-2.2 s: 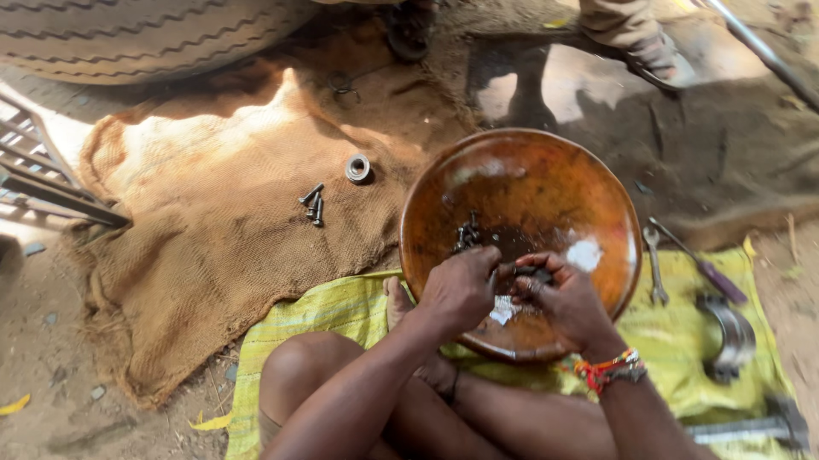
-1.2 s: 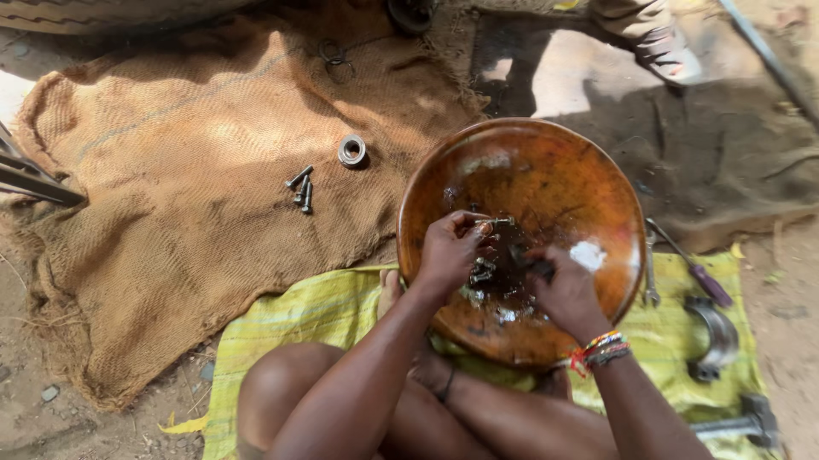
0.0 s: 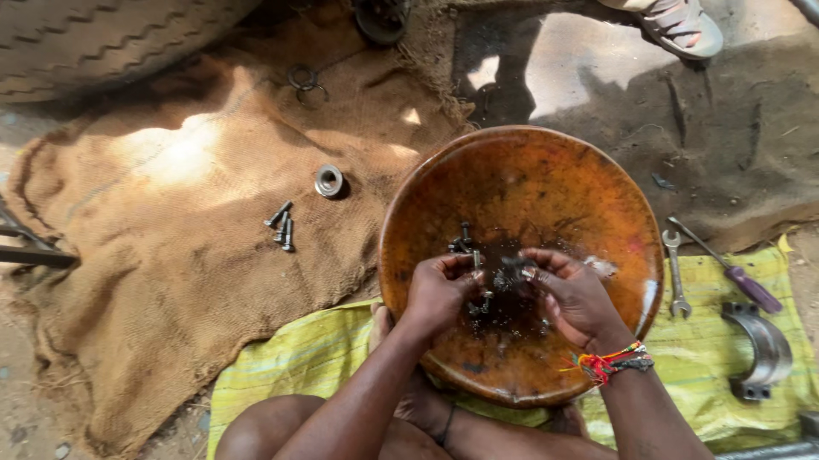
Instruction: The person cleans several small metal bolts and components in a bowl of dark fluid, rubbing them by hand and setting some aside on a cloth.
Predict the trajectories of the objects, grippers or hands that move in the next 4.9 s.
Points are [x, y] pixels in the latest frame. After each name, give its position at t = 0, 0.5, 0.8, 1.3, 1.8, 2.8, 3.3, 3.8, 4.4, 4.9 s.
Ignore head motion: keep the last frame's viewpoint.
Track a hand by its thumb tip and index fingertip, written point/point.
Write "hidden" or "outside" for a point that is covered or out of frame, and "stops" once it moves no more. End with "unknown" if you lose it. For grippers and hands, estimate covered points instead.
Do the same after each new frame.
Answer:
small dark rag: [518, 267] [511, 271] [509, 281] [517, 279] [506, 274] [513, 261] [513, 267] [514, 276] [510, 275] [504, 279]
steel bolt: [476, 261] [494, 274] [490, 275] [493, 276] [466, 253] [493, 269] [496, 272] hidden hidden [488, 272]
left hand: [482, 276]/[485, 265] [488, 297]/[482, 271] [480, 277]/[484, 272] [479, 281]/[482, 282] [452, 241]/[459, 243] [478, 284]/[486, 259] [491, 284]/[489, 274] [478, 263]/[479, 287] [482, 269]/[487, 291] [486, 276]/[481, 277]
right hand: [531, 267]/[522, 252] [505, 276]/[500, 263] [506, 281]/[508, 274] [503, 287]/[505, 278] [510, 292]/[508, 261] [515, 287]/[505, 259] [504, 272]/[500, 266] [504, 283]/[498, 280] [511, 271]/[504, 276] [508, 265]/[499, 267]

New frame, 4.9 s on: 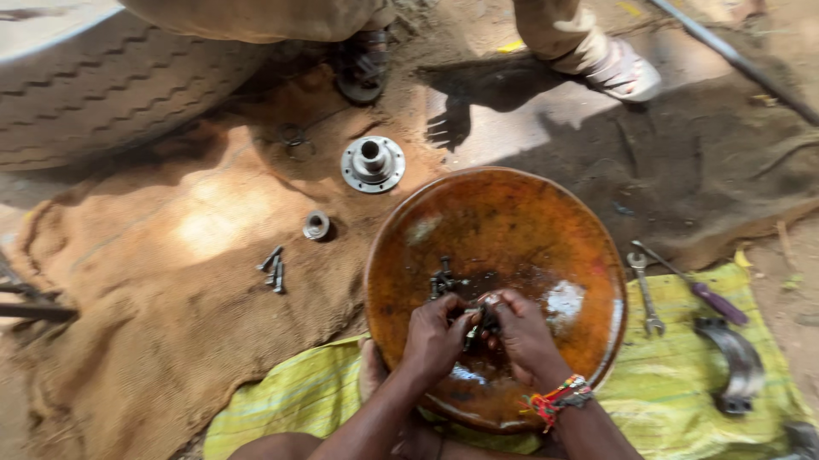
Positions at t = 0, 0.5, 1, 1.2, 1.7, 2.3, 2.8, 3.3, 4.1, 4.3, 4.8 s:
small dark rag: [489, 316] [501, 313] [467, 302] [476, 310] [495, 315] [495, 308] [492, 305] [485, 304] [491, 314] stops
steel bolt: [472, 310] [440, 283] [451, 298] [452, 291] [470, 320] [477, 308] [447, 282] [453, 289] [473, 311] stops
left hand: [470, 314]/[466, 315] [421, 276]/[427, 277] [451, 301]/[446, 295] [445, 312]/[440, 306] [466, 324]/[469, 314] [466, 312]/[466, 329] [441, 297]/[441, 301] [446, 300]/[447, 303] [464, 318]/[468, 314] [463, 310]/[470, 326] [460, 304]/[473, 328]
right hand: [491, 303]/[483, 305] [510, 305]/[503, 306] [487, 338]/[466, 303] [497, 322]/[479, 306] [480, 321]/[476, 309] [484, 312]/[479, 303] [486, 317]/[497, 288] [490, 311]/[489, 286] [490, 312]/[483, 299] stops

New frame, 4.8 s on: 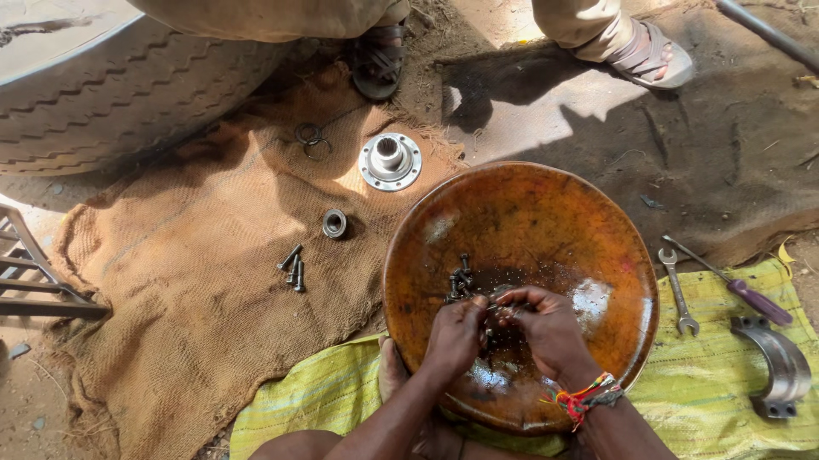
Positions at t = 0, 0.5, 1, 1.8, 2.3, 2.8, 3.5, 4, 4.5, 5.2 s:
small dark rag: [508, 309] [517, 300] [516, 313] [501, 305] [520, 299] [514, 300] [481, 298] [490, 309] [503, 310] [500, 303]
steel bolt: [490, 304] [498, 304] [497, 309] [485, 303] [468, 278] [474, 290] [456, 279] [467, 285] [485, 310] [479, 296]
left hand: [477, 301]/[489, 326] [483, 313]/[489, 304] [485, 312]/[488, 326] [475, 297]/[482, 317] [455, 287]/[459, 285] [449, 285]/[460, 285] [455, 285]/[451, 278] [463, 304]/[460, 290] [486, 314]/[485, 306] [471, 298]/[468, 296]
right hand: [507, 312]/[500, 300] [530, 289]/[515, 284] [502, 316]/[496, 303] [502, 312]/[491, 294] [534, 288]/[516, 286] [520, 302]/[513, 292] [503, 324]/[475, 308] [510, 321]/[486, 315] [503, 315]/[490, 298] [508, 322]/[506, 282]

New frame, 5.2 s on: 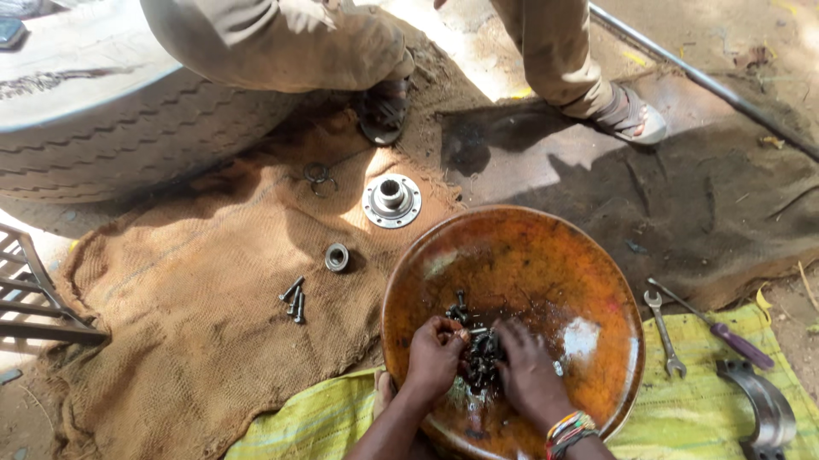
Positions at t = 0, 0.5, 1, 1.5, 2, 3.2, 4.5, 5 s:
small dark rag: [494, 340] [499, 332] [504, 342] [507, 329] [488, 341] [507, 338] [486, 351] [490, 330]
steel bolt: [473, 332] [487, 339] [486, 337] [471, 328] [465, 318] [491, 347] [458, 316] [469, 336]
left hand: [466, 333]/[462, 331] [484, 352]/[483, 339] [477, 339]/[484, 357] [463, 327]/[467, 315] [470, 334]/[466, 307] [465, 349]/[483, 343] [452, 311]/[455, 314] [469, 349]/[468, 331]
right hand: [502, 358]/[499, 319] [505, 344]/[497, 323] [499, 346]/[491, 337] [511, 339]/[507, 328] [500, 365]/[483, 331] [505, 324]/[512, 345] [489, 358]/[479, 344] [516, 332]/[506, 318]

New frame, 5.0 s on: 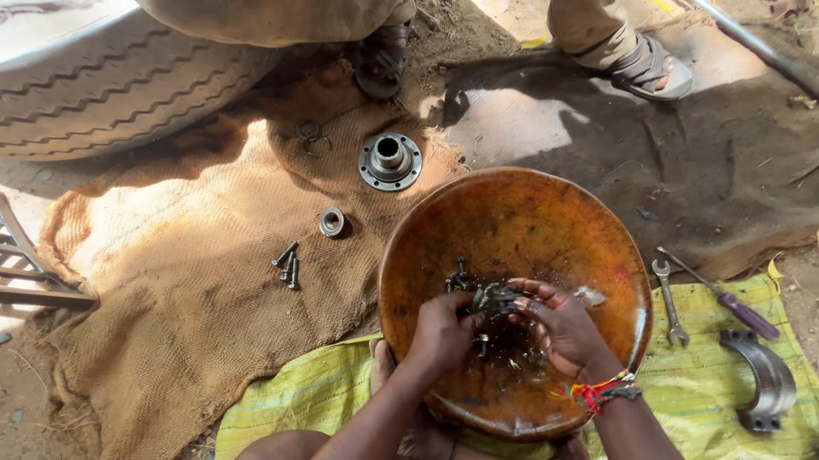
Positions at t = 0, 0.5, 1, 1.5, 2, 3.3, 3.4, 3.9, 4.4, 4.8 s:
small dark rag: [496, 298] [507, 302] [508, 309] [505, 307] [509, 309] [495, 343] [494, 343] [498, 339] [512, 308] [515, 302]
steel bolt: [475, 304] [492, 302] [491, 306] [489, 308] [491, 305] [352, 233] [304, 253] [299, 259] stops
steel bolt: hidden hidden hidden hidden hidden [485, 347] [483, 343] [482, 342] [462, 304] [467, 306]
left hand: [475, 317]/[473, 299] [482, 315]/[485, 309] [479, 304]/[483, 302] [484, 311]/[482, 310] [483, 306]/[484, 306] [350, 248]/[348, 237] [308, 264]/[302, 254] [311, 258]/[301, 244] [464, 314]/[466, 301] [468, 316]/[470, 289]
right hand: [523, 299]/[513, 286] [508, 301]/[501, 284] [499, 316]/[495, 305] [507, 312]/[498, 294] [506, 309]/[505, 299] [491, 351]/[485, 328] [489, 353]/[484, 332] [488, 345]/[492, 334] [506, 322]/[509, 299] [523, 314]/[515, 294]

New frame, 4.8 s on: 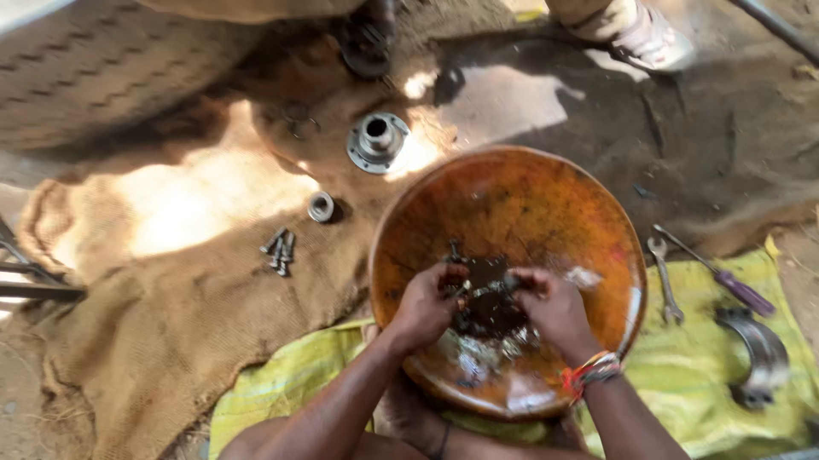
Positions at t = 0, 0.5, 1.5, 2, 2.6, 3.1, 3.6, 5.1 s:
small dark rag: [514, 285] [507, 294] [501, 296] [496, 300] [499, 303] [490, 300] [495, 286] [508, 297]
steel bolt: [466, 289] [486, 295] [489, 290] [491, 290] [492, 291] [480, 285] [485, 295] [492, 293]
left hand: [467, 299]/[469, 271] [477, 294]/[475, 294] [478, 291]/[476, 295] [476, 292]/[479, 292] [478, 292]/[477, 294] [469, 285]/[469, 288] [485, 293]/[488, 285] [482, 290]/[478, 310]
right hand: [523, 297]/[514, 277] [491, 298]/[491, 286] [505, 292]/[504, 282] [510, 288]/[502, 282] [507, 286]/[495, 285] [490, 317]/[496, 281] [498, 293]/[488, 284] [497, 301]/[493, 296]

